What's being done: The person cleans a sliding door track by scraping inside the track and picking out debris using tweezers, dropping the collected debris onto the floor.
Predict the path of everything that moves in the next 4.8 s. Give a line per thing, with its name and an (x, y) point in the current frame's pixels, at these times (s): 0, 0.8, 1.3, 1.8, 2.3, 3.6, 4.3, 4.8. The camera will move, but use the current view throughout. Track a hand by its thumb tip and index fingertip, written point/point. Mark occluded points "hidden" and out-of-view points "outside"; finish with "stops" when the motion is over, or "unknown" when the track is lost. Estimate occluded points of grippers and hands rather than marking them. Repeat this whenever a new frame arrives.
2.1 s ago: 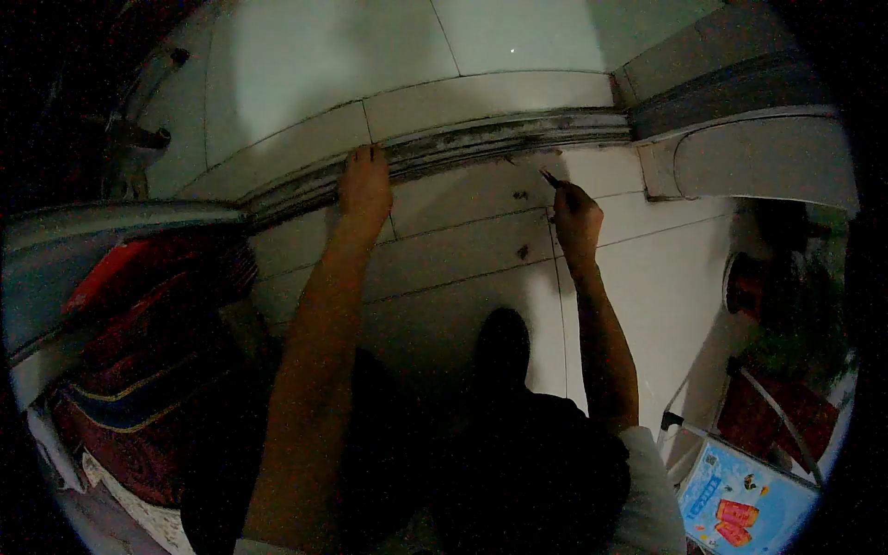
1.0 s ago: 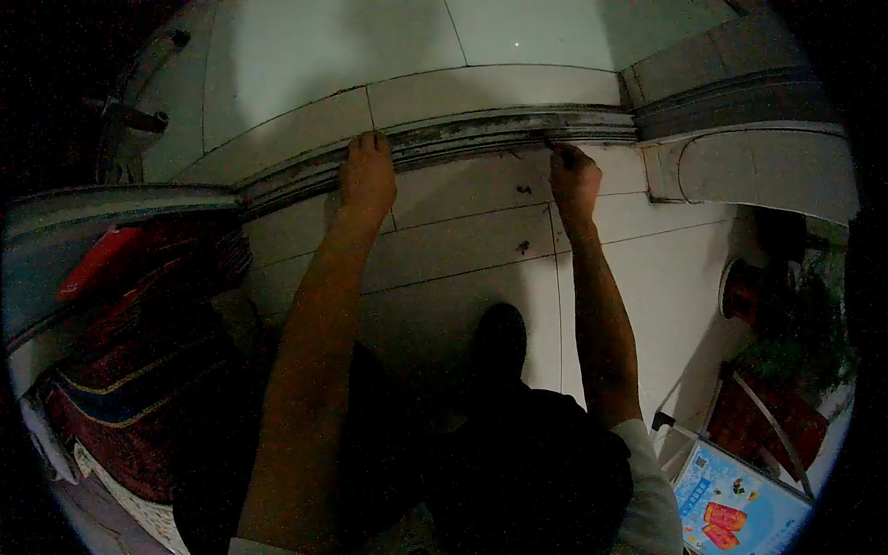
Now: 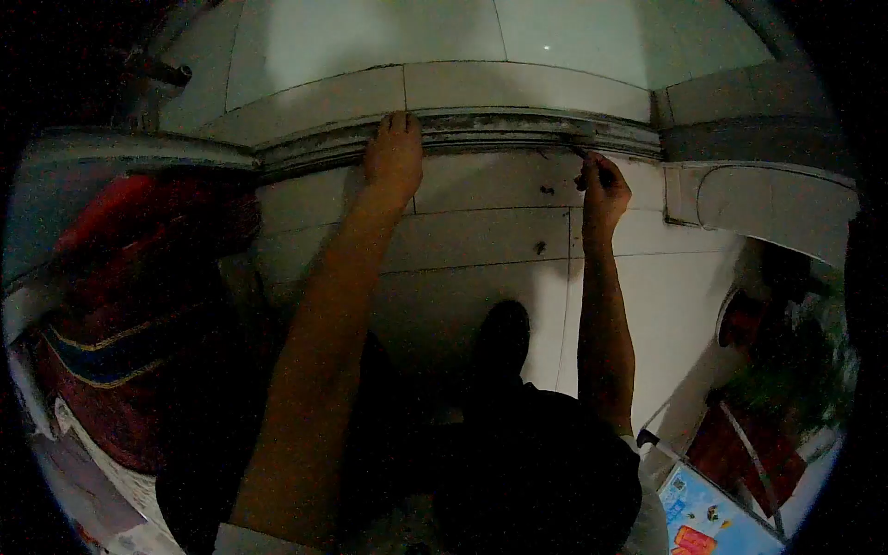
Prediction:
black tweezers: (590, 160) (556, 136) (563, 137) (555, 140) (531, 136) (576, 164) (602, 215) (615, 193)
left hand: (403, 149)/(406, 120) (410, 136)/(410, 114) (411, 138)/(412, 116) (413, 138)/(415, 116) (416, 136)/(418, 115) (407, 137)/(409, 110) (519, 210)/(522, 200) (507, 153)/(523, 136)
right hand: (588, 157)/(587, 156) (537, 123)/(541, 126) (546, 127)/(548, 128) (535, 129)/(538, 130) (513, 127)/(519, 128) (577, 158)/(560, 163) (608, 209)/(591, 208) (626, 191)/(610, 186)

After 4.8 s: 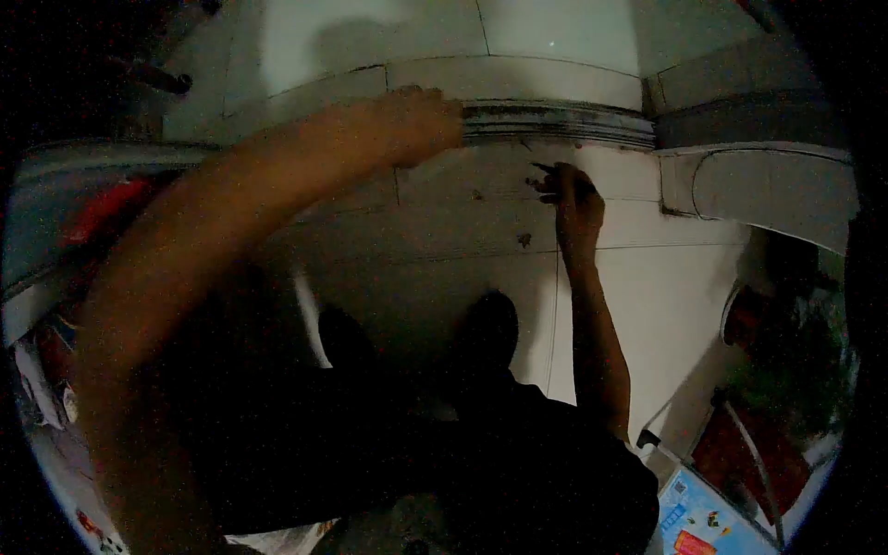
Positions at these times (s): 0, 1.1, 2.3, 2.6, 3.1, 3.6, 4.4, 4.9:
black tweezers: (555, 172) (578, 144) hidden hidden hidden hidden (379, 34) (332, 87)
left hand: (427, 145)/(447, 129) (423, 94)/(446, 73) unknown
right hand: (563, 168)/(552, 167) (584, 137)/(572, 144) unknown

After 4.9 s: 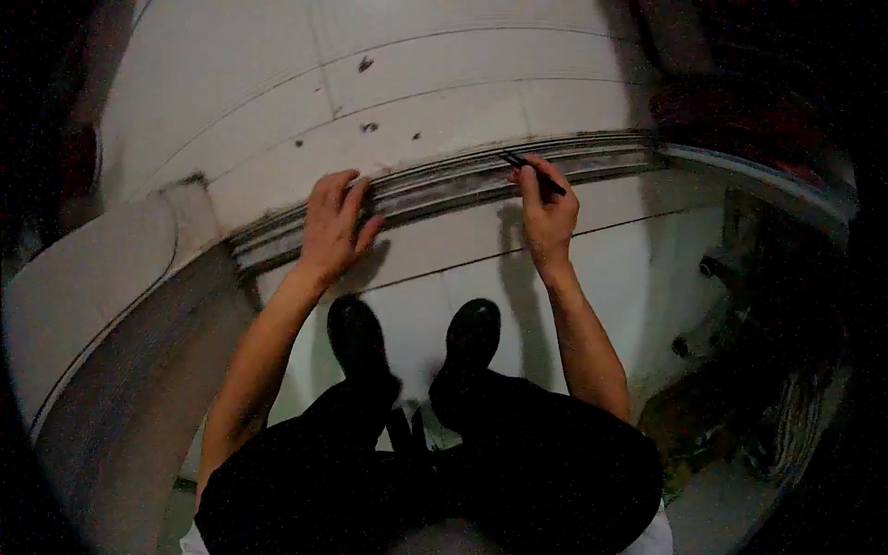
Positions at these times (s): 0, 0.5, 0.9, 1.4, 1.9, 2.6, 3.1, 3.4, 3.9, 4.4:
black tweezers: (534, 172) (647, 159) (666, 153) (667, 147) (657, 138) (464, 116) (638, 142) (664, 157) (672, 149) (674, 149)
left hand: (373, 218)/(363, 179) (366, 191)/(360, 160) (367, 192)/(359, 165) (365, 190)/(360, 166) (363, 189)/(357, 166) (409, 146)/(401, 115) (327, 160)/(319, 134) (308, 178)/(301, 163) (307, 177)/(304, 170) (308, 180)/(305, 173)
right hand: (525, 168)/(523, 159) (645, 152)/(643, 149) (660, 141)/(661, 144) (656, 135)/(656, 138) (641, 128)/(643, 141) (464, 109)/(454, 115) (633, 134)/(627, 133) (660, 151)/(655, 148) (662, 134)/(657, 135) (661, 136)/(657, 137)

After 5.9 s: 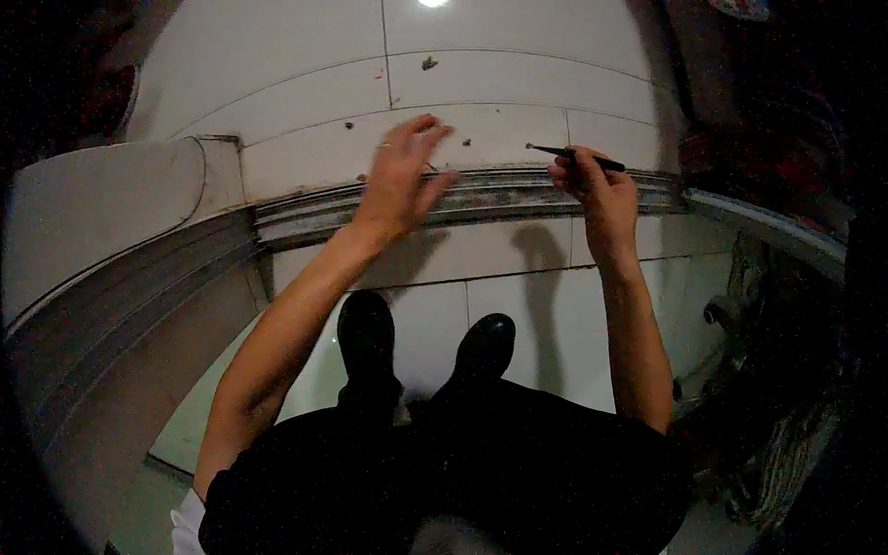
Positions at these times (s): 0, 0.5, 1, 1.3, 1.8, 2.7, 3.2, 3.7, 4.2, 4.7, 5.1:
black tweezers: (577, 155) (558, 155) (691, 201) (689, 192) (687, 186) (623, 187) (673, 209) (680, 201) (670, 190) stops
left hand: (452, 174)/(449, 130) (445, 137)/(448, 112) (365, 163)/(362, 146) (365, 162)/(362, 153) stops
right hand: (583, 150)/(566, 150) (563, 147)/(547, 149) (686, 189)/(685, 190) (683, 182)/(684, 185) (680, 178)/(684, 190) (610, 178)/(609, 181) (674, 205)/(668, 202) (675, 190)/(670, 190) (660, 181)/(657, 184) (671, 185)/(669, 185) (669, 179)/(662, 182)

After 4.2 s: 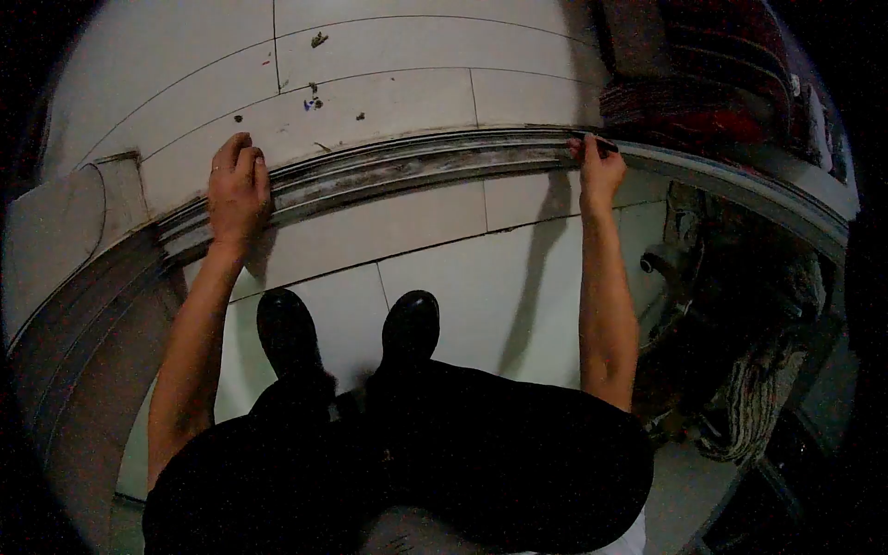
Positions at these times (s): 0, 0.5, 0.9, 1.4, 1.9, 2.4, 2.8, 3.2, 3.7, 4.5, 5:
black tweezers: (599, 143) (609, 148) (606, 144) (603, 148) (599, 146) (599, 147) (572, 133) (493, 129) (473, 141) (614, 142) (615, 137)
left hand: (257, 160)/(254, 153) (256, 157)/(255, 148) (257, 158)/(255, 150) (258, 156)/(255, 148) (257, 156)/(255, 148) (258, 157)/(255, 149) (261, 158)/(257, 148) (395, 153)/(404, 117) (397, 146)/(408, 126) (260, 152)/(257, 137) (257, 155)/(256, 140)
right hand: (588, 134)/(585, 138) (600, 137)/(598, 138) (597, 132)/(590, 136) (590, 137)/(588, 138) (586, 138)/(586, 138) (588, 135)/(583, 136) (569, 129)/(563, 129) (490, 121)/(480, 120) (475, 131)/(463, 135) (609, 131)/(602, 134) (605, 124)/(599, 128)

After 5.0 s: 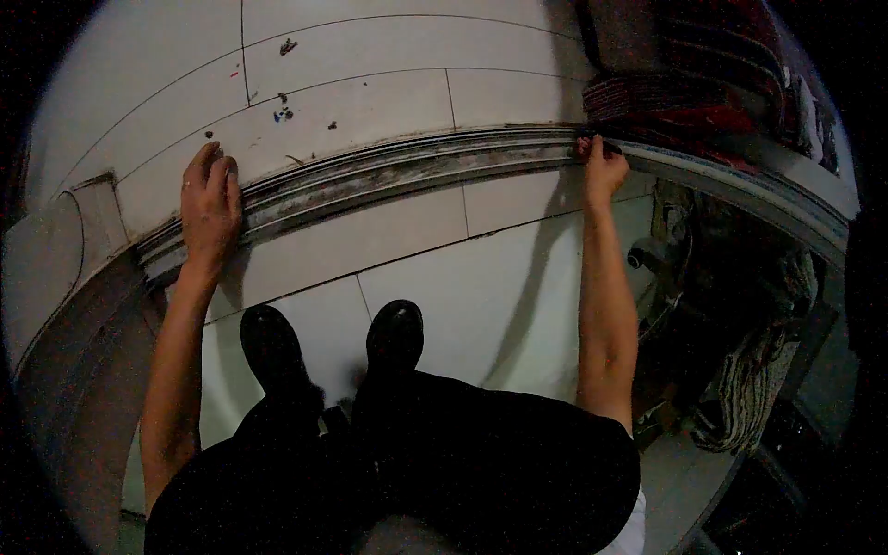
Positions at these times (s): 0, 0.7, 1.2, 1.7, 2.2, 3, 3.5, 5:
black tweezers: (605, 148) (489, 133) (493, 120) (560, 155) (537, 151) (514, 148) (528, 141) (477, 149)
left hand: (228, 173)/(226, 157) (317, 168)/(317, 121) (325, 112)/(328, 87) (193, 165)/(189, 155) (194, 167)/(191, 157) (196, 170)/(194, 158) (198, 168)/(195, 153) (187, 173)/(185, 163)
right hand: (595, 135)/(589, 139) (489, 124)/(478, 122) (496, 112)/(478, 110) (556, 148)/(549, 150) (532, 144)/(527, 143) (496, 134)/(497, 135) (525, 135)/(518, 131) (460, 141)/(461, 143)

